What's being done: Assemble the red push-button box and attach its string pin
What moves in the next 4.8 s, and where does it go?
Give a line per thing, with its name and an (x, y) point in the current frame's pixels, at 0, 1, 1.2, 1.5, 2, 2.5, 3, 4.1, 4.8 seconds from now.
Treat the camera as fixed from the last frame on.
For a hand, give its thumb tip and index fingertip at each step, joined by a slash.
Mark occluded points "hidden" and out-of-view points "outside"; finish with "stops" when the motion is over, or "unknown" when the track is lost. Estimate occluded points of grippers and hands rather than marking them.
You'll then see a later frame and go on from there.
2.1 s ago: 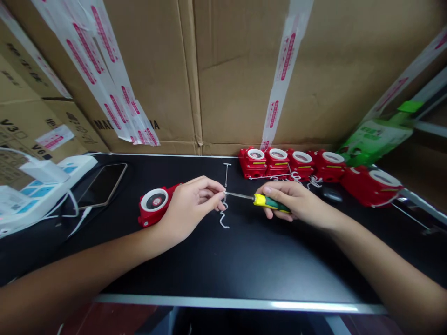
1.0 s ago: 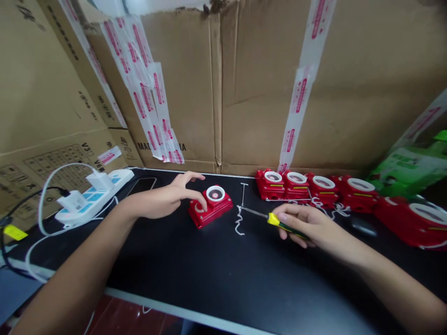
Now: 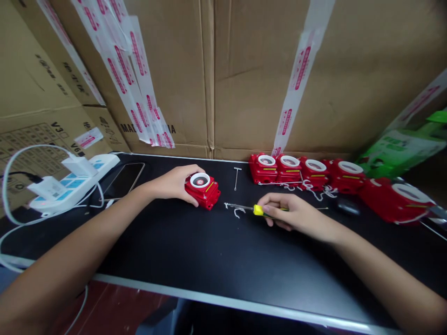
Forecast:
yellow and green screwdriver: (260, 210) (248, 210) (248, 210) (247, 210) (253, 211) (255, 205) (258, 203) (264, 208) (263, 208)
left hand: (200, 206)/(206, 179) (200, 203)/(205, 175) (201, 203)/(206, 175) (201, 204)/(206, 175) (206, 205)/(209, 177) (209, 203)/(208, 173) (210, 202)/(208, 171) (213, 205)/(212, 174) (215, 202)/(214, 174)
right hand: (256, 206)/(259, 214) (247, 211)/(247, 212) (247, 210)/(247, 211) (247, 211)/(247, 212) (253, 218)/(254, 210) (255, 204)/(259, 216) (257, 207)/(260, 205) (261, 215)/(264, 206) (258, 216)/(263, 204)

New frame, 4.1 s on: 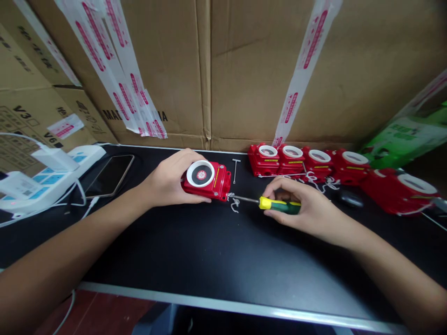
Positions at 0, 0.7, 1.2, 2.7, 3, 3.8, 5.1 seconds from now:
red push-button box with white ring: (207, 181) (208, 182) (208, 182) (210, 181) (211, 185) stops
right hand: (263, 210)/(267, 201) (260, 212)/(265, 199) (262, 200)/(261, 196) (264, 210)/(265, 189) (267, 202)/(263, 191) (265, 211)/(260, 192) (263, 211)/(259, 193)

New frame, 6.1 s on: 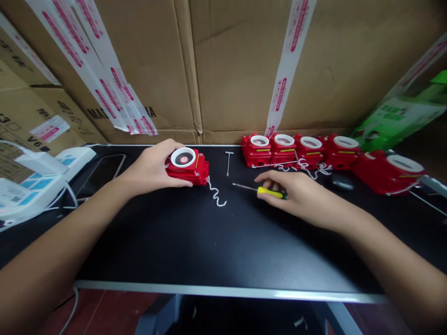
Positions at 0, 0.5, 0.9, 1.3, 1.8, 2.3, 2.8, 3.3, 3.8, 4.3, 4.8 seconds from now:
red push-button box with white ring: (187, 167) (177, 173) (166, 174) stops
yellow and green screwdriver: (263, 192) (268, 199) stops
white string: (216, 195) (207, 190) (219, 195) (212, 189) (201, 179) (215, 191) (241, 172) (224, 197) (208, 194) (216, 195) (225, 195)
metal T-shaped pin: (229, 163) (229, 163) (229, 163) (224, 169) (269, 152) (260, 195) (293, 183) (262, 197) (257, 199) (238, 210) (234, 210)
left hand: (192, 184)/(186, 154) (187, 181)/(184, 153) (214, 195)/(214, 199) (216, 172)/(209, 183) (226, 181)/(224, 184) (232, 193)/(225, 203) (218, 175)/(218, 190) (235, 210)/(235, 186) (218, 196)/(219, 198) (226, 187)/(222, 196) (230, 193)/(226, 200)
right hand: (259, 195)/(255, 185) (263, 187)/(262, 189) (230, 172)/(228, 174) (230, 169)/(228, 172) (261, 147)/(256, 154) (235, 197)/(229, 194) (270, 164)/(270, 170) (236, 193)/(240, 205) (248, 185)/(229, 191) (232, 205)/(229, 201) (231, 211)/(232, 207)

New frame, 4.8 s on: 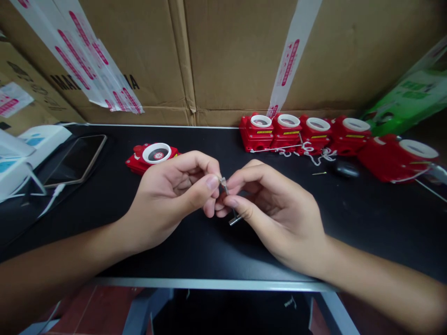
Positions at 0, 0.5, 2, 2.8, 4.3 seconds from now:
white string: (219, 180) (222, 182) (213, 179) (224, 180) (207, 188)
metal T-shaped pin: (230, 201) (229, 201) (230, 184) (233, 182) (218, 198)
left hand: (225, 177)/(220, 186) (226, 179)/(221, 187) (246, 187)/(209, 188) (223, 183)/(218, 185) (212, 168)/(209, 170)
right hand: (226, 199)/(227, 195) (227, 200)/(227, 196) (237, 189)/(226, 190) (248, 183)/(234, 183) (228, 201)/(226, 206)

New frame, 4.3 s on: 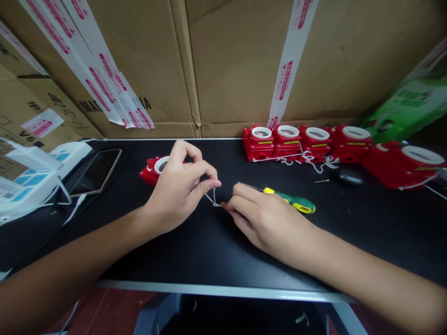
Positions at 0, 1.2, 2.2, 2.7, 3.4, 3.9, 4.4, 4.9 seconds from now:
white string: (212, 196) (215, 188) (212, 179) (218, 178) (215, 183) (224, 184) (225, 181) (225, 154)
metal T-shaped pin: (223, 206) (233, 214) (233, 214) (233, 214) (226, 206) (234, 202) (238, 197) (267, 158)
left hand: (217, 178)/(213, 180) (223, 181)/(232, 188) (223, 177)/(229, 173) (223, 186)/(235, 180) (212, 173)/(215, 175) (226, 193)/(221, 183) (223, 188)/(218, 194) (200, 166)/(189, 174)
right hand: (232, 209)/(231, 213) (230, 185)/(227, 189) (233, 187)/(226, 183) (238, 181)/(231, 173) (235, 211)/(232, 213) (233, 201)/(233, 207) (237, 193)/(236, 200) (271, 163)/(270, 172)

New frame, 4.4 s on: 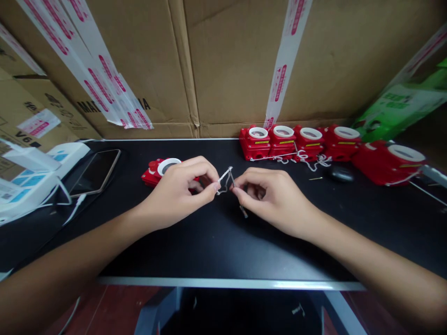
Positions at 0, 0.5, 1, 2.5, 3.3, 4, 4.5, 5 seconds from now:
red push-button box with white ring: (161, 172) (161, 172) (161, 172) (161, 172) hidden hidden (175, 178) (187, 180)
yellow and green screwdriver: (304, 201) (304, 201) (267, 192) (257, 169) (261, 175) (258, 173) (255, 166) (244, 187)
white string: (224, 180) (224, 154) (214, 173) (191, 174) (199, 189) (200, 189) (214, 191) (213, 198)
metal T-shaped pin: (237, 194) (264, 157) (252, 173) stops
left hand: (222, 186)/(218, 191) (201, 164)/(191, 173) (203, 160)/(192, 178) (202, 163)/(182, 151) (208, 185)/(190, 167) (210, 182)/(187, 171) (187, 200)/(203, 156) (187, 194)/(199, 169)
right hand: (236, 191)/(235, 197) (267, 162)/(266, 171) (257, 182)/(264, 184) (272, 176)/(271, 183) (278, 180)/(273, 179) (269, 185)/(272, 175) (264, 176)/(266, 170) (246, 191)/(250, 190)

